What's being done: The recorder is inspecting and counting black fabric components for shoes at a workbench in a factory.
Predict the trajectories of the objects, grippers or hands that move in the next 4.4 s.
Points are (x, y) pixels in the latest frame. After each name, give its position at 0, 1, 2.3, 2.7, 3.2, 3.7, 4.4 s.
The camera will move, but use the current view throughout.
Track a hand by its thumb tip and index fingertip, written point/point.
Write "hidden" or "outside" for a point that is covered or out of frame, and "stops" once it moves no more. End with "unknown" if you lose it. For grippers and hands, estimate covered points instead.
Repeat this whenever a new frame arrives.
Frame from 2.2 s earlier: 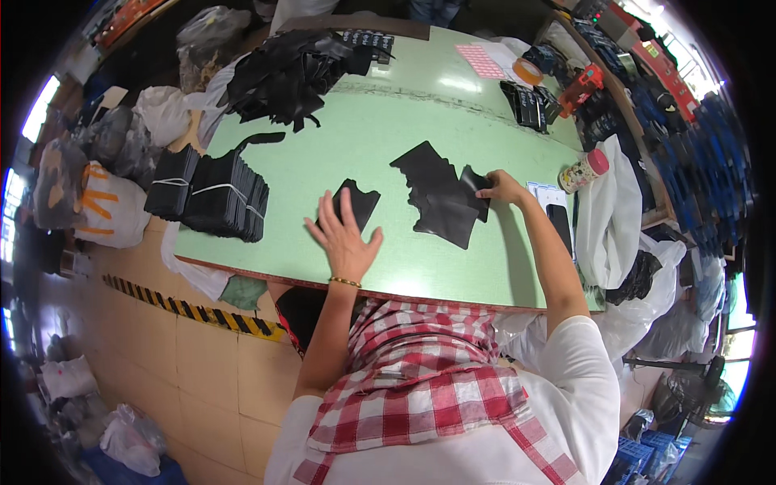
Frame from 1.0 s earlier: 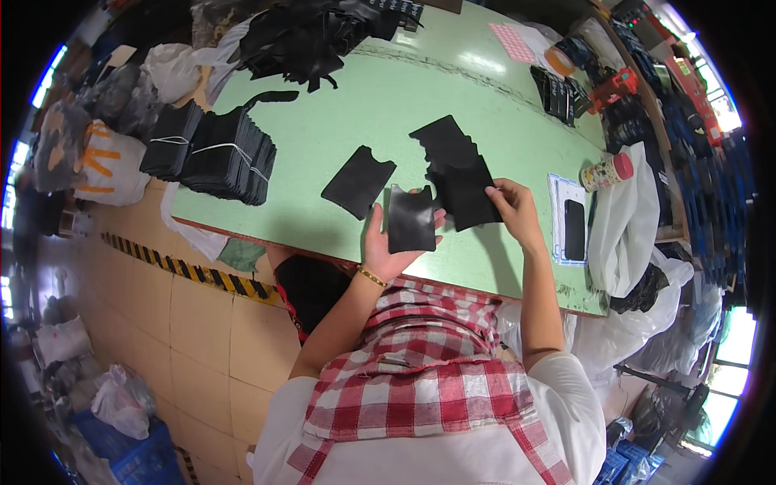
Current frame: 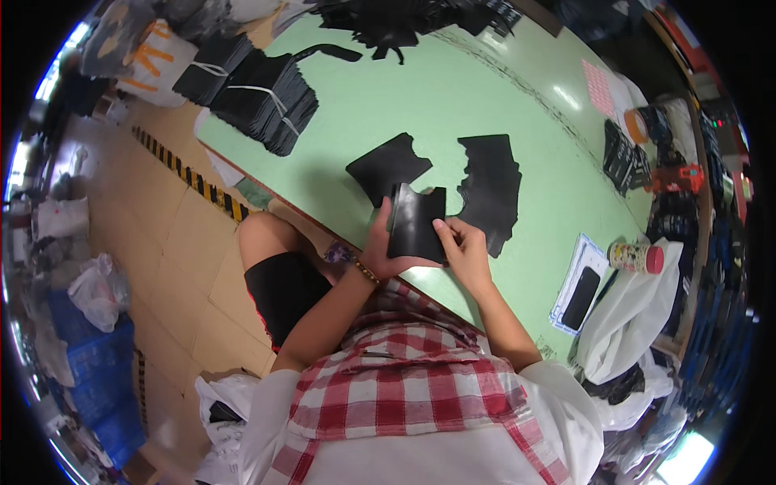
black leather piece: hidden (499, 240) (419, 233) (420, 231) hidden hidden hidden
black leather piece: hidden hidden (486, 240) (489, 236) (424, 232) (416, 233) (420, 236)
right hand: (436, 226)/(442, 240) (516, 238)/(522, 243) (496, 223)/(507, 214) (489, 241)/(508, 246) (458, 230)/(464, 216) (481, 224)/(505, 208) (491, 229)/(519, 230)

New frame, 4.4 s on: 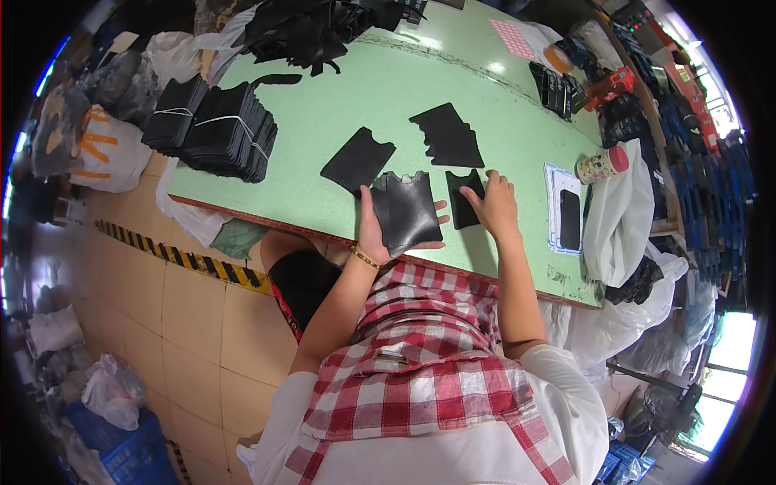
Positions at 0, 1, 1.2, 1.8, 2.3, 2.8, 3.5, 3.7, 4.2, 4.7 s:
black leather piece: (466, 199) (407, 210) (408, 210) (408, 206) (408, 207) hidden hidden hidden hidden hidden
black leather piece: hidden (447, 145) (455, 150) (462, 164) (468, 166) (410, 212) (409, 210) (413, 208) (409, 206) hidden
black leather piece: (435, 120) (435, 120) (435, 120) (435, 120) (435, 120) (432, 127) (437, 125) (449, 128) (495, 160) (407, 214)
right hand: (466, 189)/(490, 180) (446, 155)/(446, 130) (446, 153)/(452, 122) (471, 150)/(472, 152) (479, 156)/(481, 157) (435, 132)/(427, 112) (439, 129)/(429, 107) (446, 134)/(441, 118) (509, 159)/(513, 157) (441, 183)/(443, 168)

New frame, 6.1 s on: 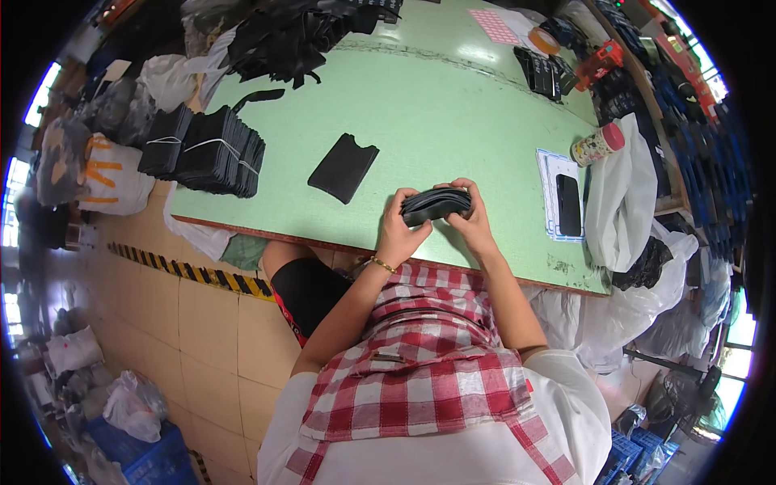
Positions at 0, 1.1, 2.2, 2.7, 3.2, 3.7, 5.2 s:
stack of black leather pieces: (435, 205) (434, 211) (436, 213) (436, 210) (339, 151) (339, 160) (341, 166)
small white label: hidden (434, 223) (477, 209) (565, 192) (523, 196) (503, 199) (418, 214)
left hand: (424, 220)/(415, 198) (426, 221)/(412, 197) (423, 219)/(420, 198) (422, 218)/(419, 197) (348, 161)/(338, 150) (341, 167)/(330, 160) (386, 212)/(398, 218)
right hand: (445, 216)/(450, 183) (448, 233)/(450, 217) (490, 207)/(492, 207) (573, 191)/(572, 190) (535, 189)/(533, 190) (513, 192)/(512, 193) (442, 204)/(434, 210)

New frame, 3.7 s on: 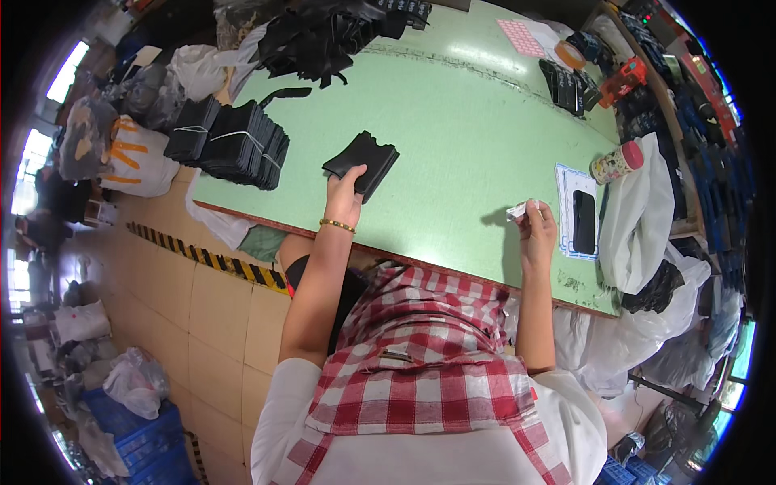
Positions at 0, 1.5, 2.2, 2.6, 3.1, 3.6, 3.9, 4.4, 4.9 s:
small white label: (519, 211) (434, 220) stops
left hand: (362, 167)/(352, 160) (402, 215)/(414, 222) (409, 218)/(416, 219) (409, 219)/(412, 221) (403, 218)/(406, 218) (403, 218)/(405, 219) (404, 218)/(405, 220) (397, 215)/(404, 220) (396, 215)/(403, 220)
right hand: (529, 204)/(528, 206) (457, 212)/(449, 217) (456, 218)/(450, 220) (453, 217)/(449, 222) (456, 215)/(446, 220) (461, 211)/(445, 219) (443, 220)/(435, 225) (443, 224)/(440, 227) (444, 223)/(444, 232)

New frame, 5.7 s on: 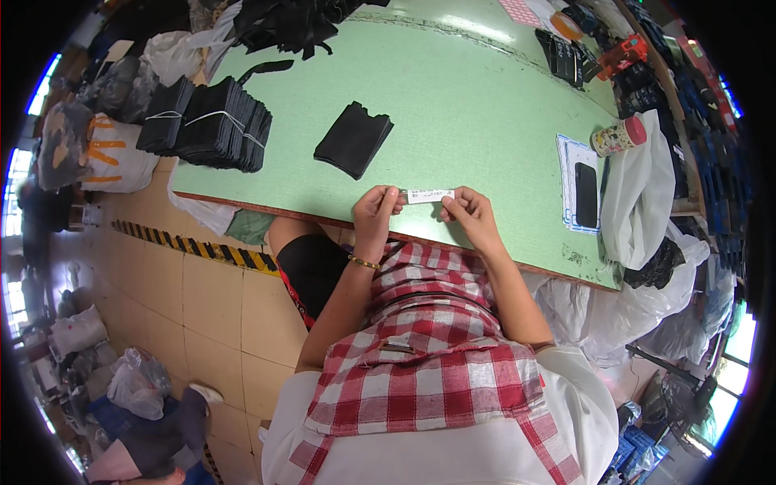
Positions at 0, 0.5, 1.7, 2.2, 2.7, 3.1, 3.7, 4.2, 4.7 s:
small white label: (429, 195) (430, 196) (422, 201) (428, 194) (420, 203) (431, 208) stops
right hand: (444, 199)/(443, 204) (444, 200)/(441, 205) (434, 205)/(428, 207) (446, 198)/(438, 201) (420, 211)/(420, 199) (419, 211)/(420, 210) (424, 210)/(426, 208) (422, 218)/(423, 217) (425, 212)/(424, 213)

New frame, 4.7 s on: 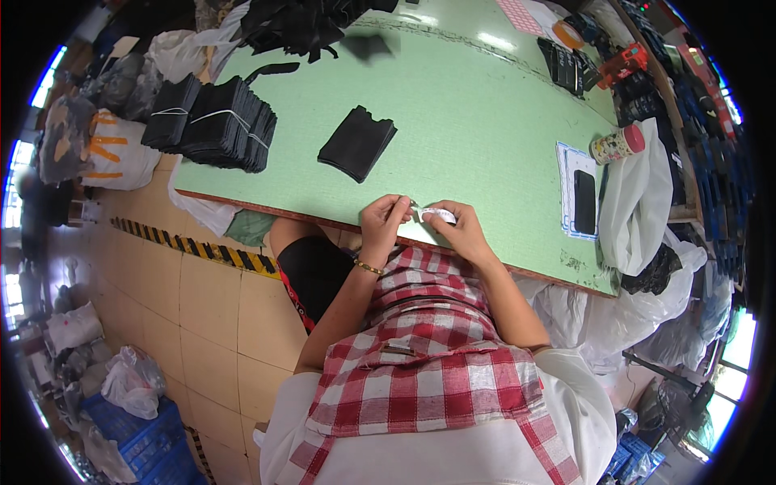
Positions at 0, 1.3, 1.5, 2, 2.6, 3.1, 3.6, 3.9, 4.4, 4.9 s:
small white label: (435, 215) (298, 196) (227, 251) hidden hidden hidden hidden hidden hidden hidden
loose bunch of black leather pieces: (366, 47) (366, 47) (366, 47) (374, 79) (475, 182) (482, 187) (487, 191) stops
black leather piece: hidden hidden hidden hidden (495, 179) (492, 177) (490, 164) (462, 177) (435, 190) (410, 194)
left hand: (405, 200)/(409, 203) (277, 204)/(274, 195) (215, 259)/(202, 255) (252, 280)/(220, 280) (413, 214)/(407, 186) (457, 229)/(458, 204) (418, 187)/(428, 174) (387, 172)/(417, 162) (405, 176)/(451, 177) (381, 174)/(429, 173)
right hand: (426, 217)/(425, 218) (427, 177)/(429, 169) (397, 115)/(416, 99) (376, 90)/(391, 72) (479, 157)/(461, 133) (502, 180)/(513, 172) (501, 144)/(505, 140) (477, 155)/(473, 156) (458, 163)/(455, 159) (477, 161)/(470, 159)

